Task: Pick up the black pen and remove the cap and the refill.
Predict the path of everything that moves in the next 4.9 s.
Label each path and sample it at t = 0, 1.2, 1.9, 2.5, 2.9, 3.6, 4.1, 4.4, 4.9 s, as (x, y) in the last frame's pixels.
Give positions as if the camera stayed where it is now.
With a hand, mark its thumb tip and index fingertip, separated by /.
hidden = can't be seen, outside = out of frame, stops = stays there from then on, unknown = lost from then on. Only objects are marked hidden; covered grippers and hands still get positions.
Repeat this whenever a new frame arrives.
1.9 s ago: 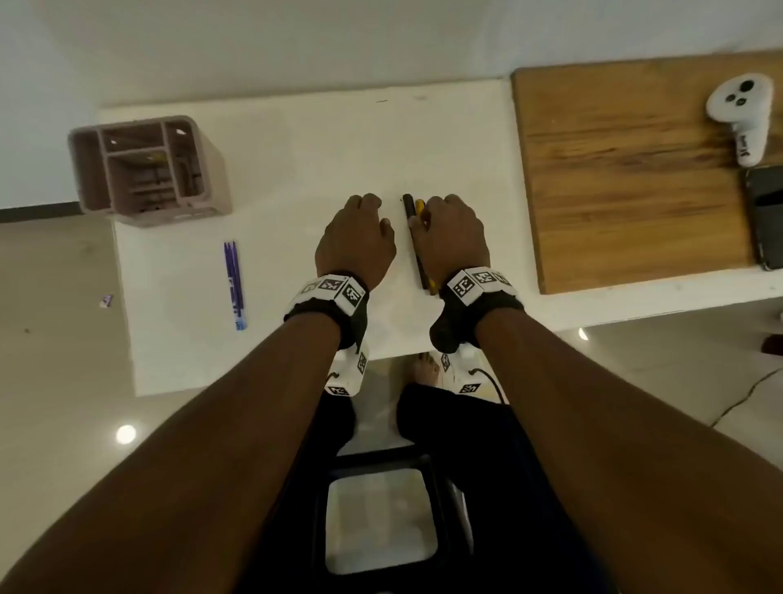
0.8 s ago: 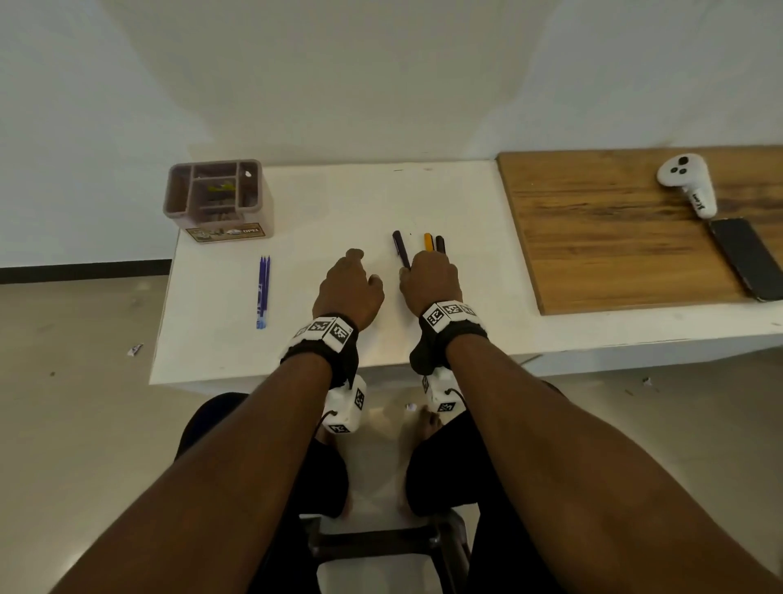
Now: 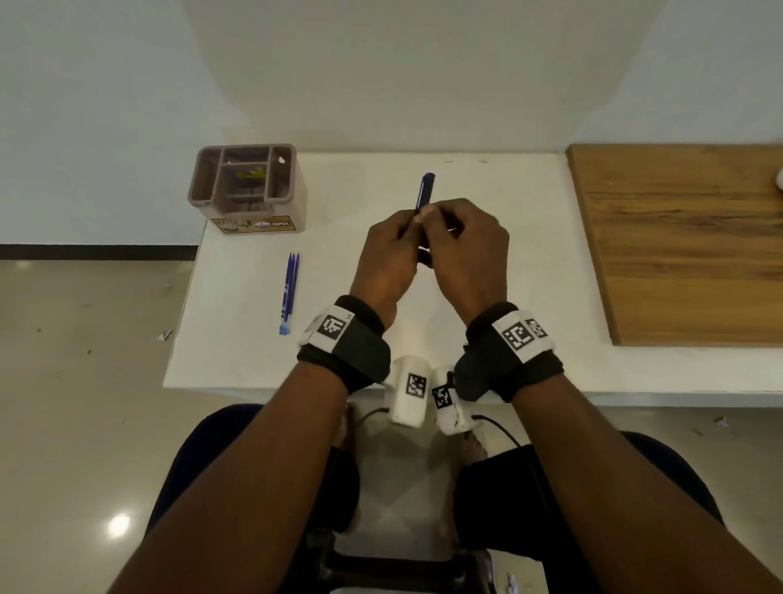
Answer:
black pen barrel: (420, 216) (345, 246) (346, 240) (379, 247) (393, 257) (392, 273) stops
black pen cap: (426, 190) (408, 191) (363, 239) stops
blue-tipped pen grip section: hidden (350, 221) (353, 211) (394, 204) (403, 212) (406, 218) stops
left hand: (418, 216)/(438, 219) (338, 251)/(361, 251) (345, 240)/(357, 244) (377, 233)/(400, 240) (395, 239)/(409, 239) (394, 242)/(409, 237) stops
right hand: (434, 203)/(427, 211) (396, 191)/(388, 211) (348, 205)/(355, 227) (405, 202)/(389, 211) (400, 209)/(413, 221) (406, 214)/(409, 204) (415, 216)/(414, 195) (417, 219)/(417, 198) (415, 219)/(414, 202)

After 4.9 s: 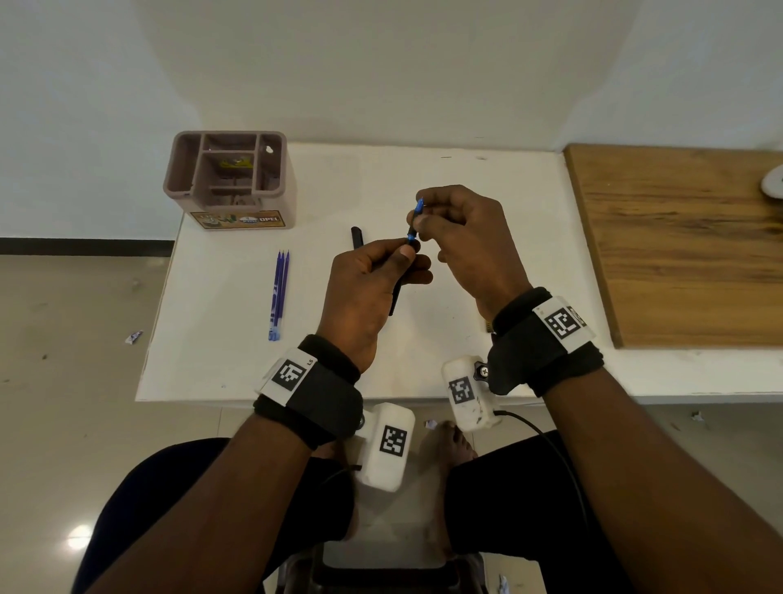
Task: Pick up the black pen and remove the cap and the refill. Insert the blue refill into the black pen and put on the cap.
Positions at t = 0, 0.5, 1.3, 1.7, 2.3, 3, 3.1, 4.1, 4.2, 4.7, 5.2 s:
black pen barrel: (400, 278) (384, 292) (347, 330) (338, 333) (346, 324) (313, 288) (309, 289) (229, 307) (226, 309) (238, 310) (287, 300)
blue-tipped pen grip section: (416, 219) (408, 214) (407, 208) (375, 262) (379, 277) stops
clear empty refill with blue tip: hidden (398, 246) (362, 259) (347, 262) (351, 251) (335, 197) (325, 204) (328, 229) stops
blue ink refill: (283, 295) (283, 295) (283, 295) (283, 295) (283, 295) (283, 295) (283, 295) (283, 295) (268, 302) (288, 301) (318, 212)
left hand: (404, 244)/(416, 240) (388, 267)/(393, 257) (350, 302)/(355, 279) (337, 305)/(341, 281) (346, 292)/(346, 269) (319, 297)/(315, 275) (313, 297)/(309, 276) (237, 291)/(231, 269) (234, 295)/(227, 272) (243, 292)/(241, 277) (288, 283)/(293, 263)
right hand: (422, 217)/(419, 199) (414, 211)/(415, 196) (405, 211)/(414, 200) (373, 267)/(385, 260) (362, 247)/(354, 252) (333, 197)/(333, 207) (316, 205)/(324, 212) (268, 282)/(300, 281) (272, 286)/(301, 281) (294, 268)/(307, 255) (349, 195)/(336, 199)

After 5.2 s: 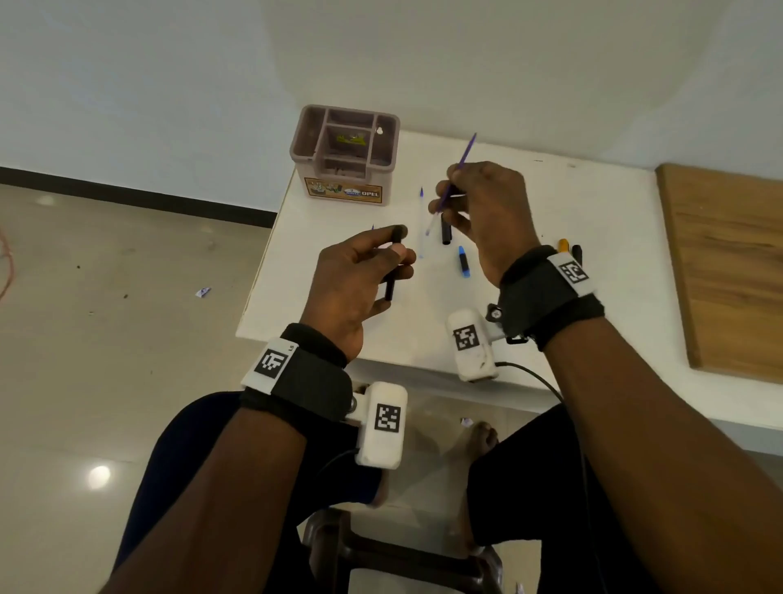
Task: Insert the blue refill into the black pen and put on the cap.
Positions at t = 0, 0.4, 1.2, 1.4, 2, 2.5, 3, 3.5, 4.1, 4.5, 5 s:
black pen barrel: (393, 265) (440, 267) (460, 261) (456, 265) (442, 270) (433, 274) (456, 285) (467, 285) (459, 276) (464, 262) (467, 270)
blue-tipped pen grip section: (464, 261) (464, 261) (464, 261) (464, 261) (464, 261) (461, 252) (522, 194) (529, 198) (492, 227) (495, 227) (500, 229)
blue ink refill: (451, 184) (514, 169) (515, 197) (511, 206) (481, 218) (471, 225) (505, 241) (522, 241) hidden hidden hidden
left hand: (399, 248)/(403, 232) (452, 254)/(453, 243) (474, 245)/(474, 233) (472, 248)/(469, 234) (456, 258)/(454, 245) (444, 264)/(444, 249) (471, 274)/(471, 260) (480, 272)/(481, 259) (471, 262)/(471, 247) (474, 254)/(473, 239) (476, 258)/(479, 245)
right hand: (461, 178)/(449, 180) (497, 176)/(502, 167) (486, 215)/(484, 215) (487, 218)/(478, 220) (473, 216)/(467, 220) (461, 257)/(466, 251) (527, 196)/(530, 175) (530, 199)/(535, 179) (497, 221)/(495, 208) (488, 219)/(500, 238) (493, 221)/(502, 245)

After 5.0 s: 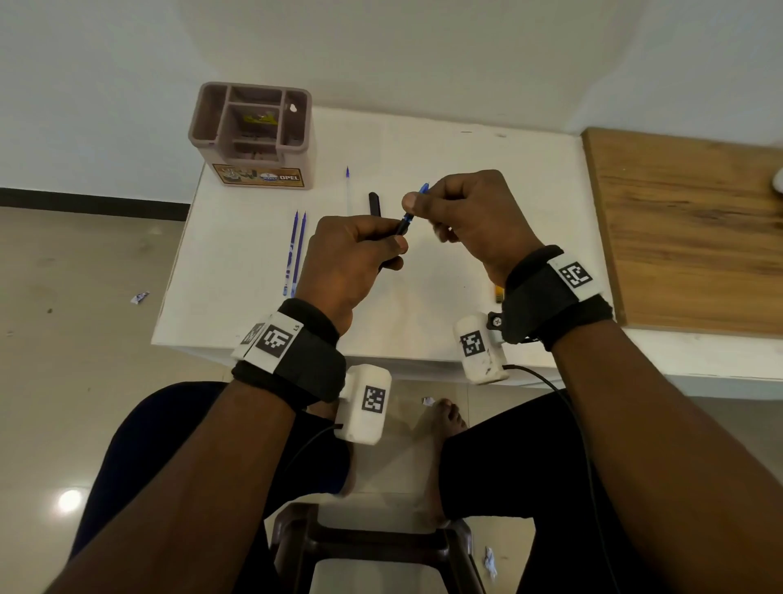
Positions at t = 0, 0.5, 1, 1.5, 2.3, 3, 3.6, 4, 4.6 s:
black pen barrel: (390, 250) (392, 248) (396, 247) (390, 244) (363, 255) (345, 256) (380, 245) (389, 239) (319, 126)
black pen cap: (374, 206) (374, 206) (374, 206) (374, 206) (374, 206) (365, 175) (401, 178) (404, 184) (328, 70)
blue-tipped pen grip section: (415, 205) (414, 207) (414, 205) (403, 197) (365, 212) (345, 215) hidden hidden hidden
left hand: (398, 237)/(401, 223) (398, 235)/(403, 223) (400, 231)/(407, 223) (390, 229)/(404, 224) (364, 244)/(366, 239) (346, 249)/(349, 243) (381, 238)/(386, 234) (388, 226)/(390, 216) (290, 185)/(280, 175)
right hand: (409, 197)/(423, 221) (412, 181)/(424, 206) (415, 171)/(420, 198) (416, 181)/(406, 178) (390, 167)/(385, 187) (378, 173)/(374, 161) (407, 176)/(405, 161) (406, 184)/(407, 166) (323, 89)/(338, 36)

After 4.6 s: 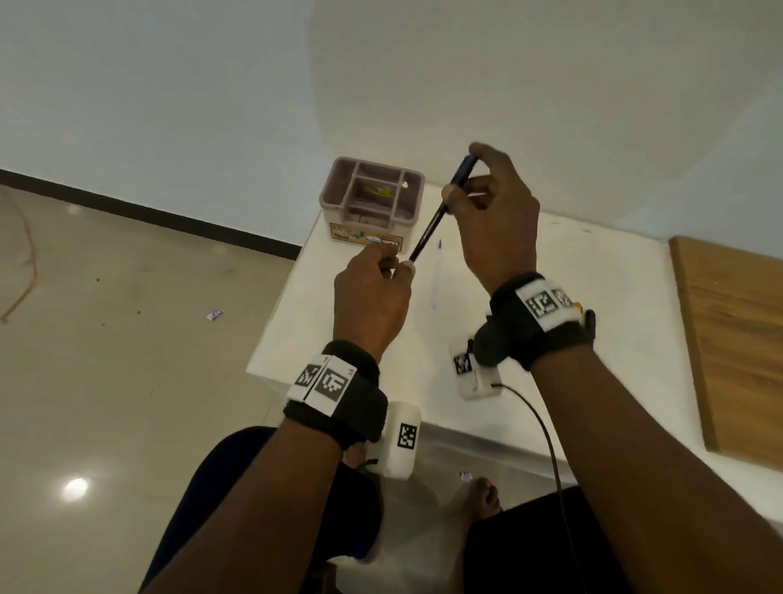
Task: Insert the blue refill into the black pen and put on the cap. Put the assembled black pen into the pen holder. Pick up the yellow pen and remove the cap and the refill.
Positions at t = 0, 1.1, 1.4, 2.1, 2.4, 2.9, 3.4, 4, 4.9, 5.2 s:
black pen barrel: (440, 212) (416, 192) stops
black pen cap: (464, 171) (420, 171) (414, 168) stops
yellow pen barrel: (578, 320) (578, 320) (578, 320) (578, 320) (578, 320) (579, 334) (516, 315) (509, 295) (440, 302) (431, 294)
yellow pen cap: (578, 315) (578, 315) (578, 315) (578, 315) (578, 315) (589, 300) (533, 274) (528, 275) (471, 302) (457, 320)
left hand: (407, 258)/(395, 246) (388, 259)/(377, 246) (396, 260)/(386, 249) (520, 325)/(510, 307) (557, 333)/(546, 315) (561, 314)/(548, 307) (523, 296)/(530, 302) (508, 290)/(522, 294) (434, 298)/(453, 306) (424, 297)/(445, 304)
right hand: (454, 186)/(476, 146) (414, 184)/(421, 155) (426, 189)/(434, 155) (587, 326)/(583, 320) (585, 342)/(591, 350) (575, 323)/(582, 337) (566, 287)/(559, 282) (536, 271)/(520, 282) (467, 290)/(478, 293) (459, 300)/(472, 305)

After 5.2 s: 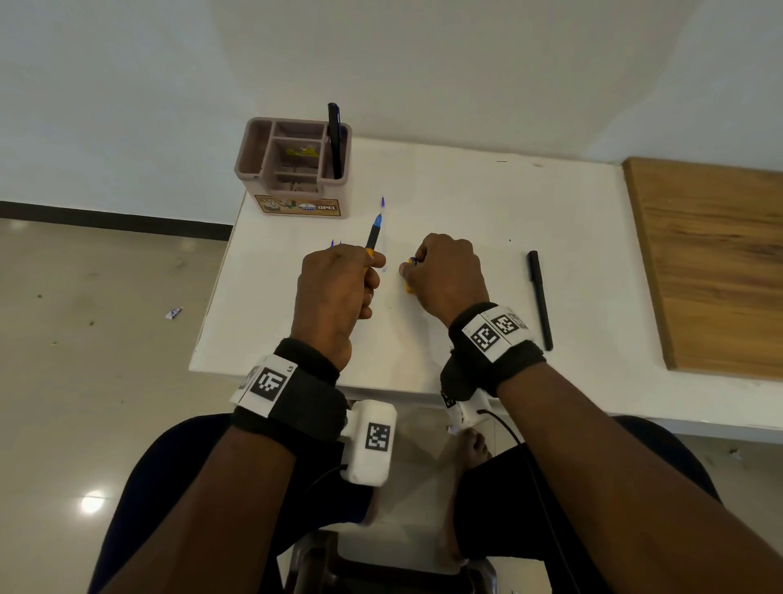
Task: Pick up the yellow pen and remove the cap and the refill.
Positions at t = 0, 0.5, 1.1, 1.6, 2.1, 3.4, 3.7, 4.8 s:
yellow pen barrel: (368, 256) (428, 263) (439, 255) (421, 286) (427, 288) (426, 291) (415, 297) (384, 298)
blue-tipped pen grip section: (374, 231) (437, 229) (441, 224) (429, 227) (435, 231) (436, 231) (438, 221) (477, 185)
left hand: (361, 259)/(384, 263) (425, 260)/(433, 255) (423, 252)/(433, 252) (419, 259)/(419, 254) (424, 263)/(425, 261) (423, 263)/(427, 262) (416, 267)/(415, 250) (390, 269)/(395, 251)
right hand: (406, 258)/(421, 260) (418, 218)/(433, 242) (441, 215)/(425, 230) (429, 231)/(435, 213) (435, 230)/(439, 208) (433, 230)/(438, 207) (436, 217)/(440, 196) (479, 188)/(483, 173)

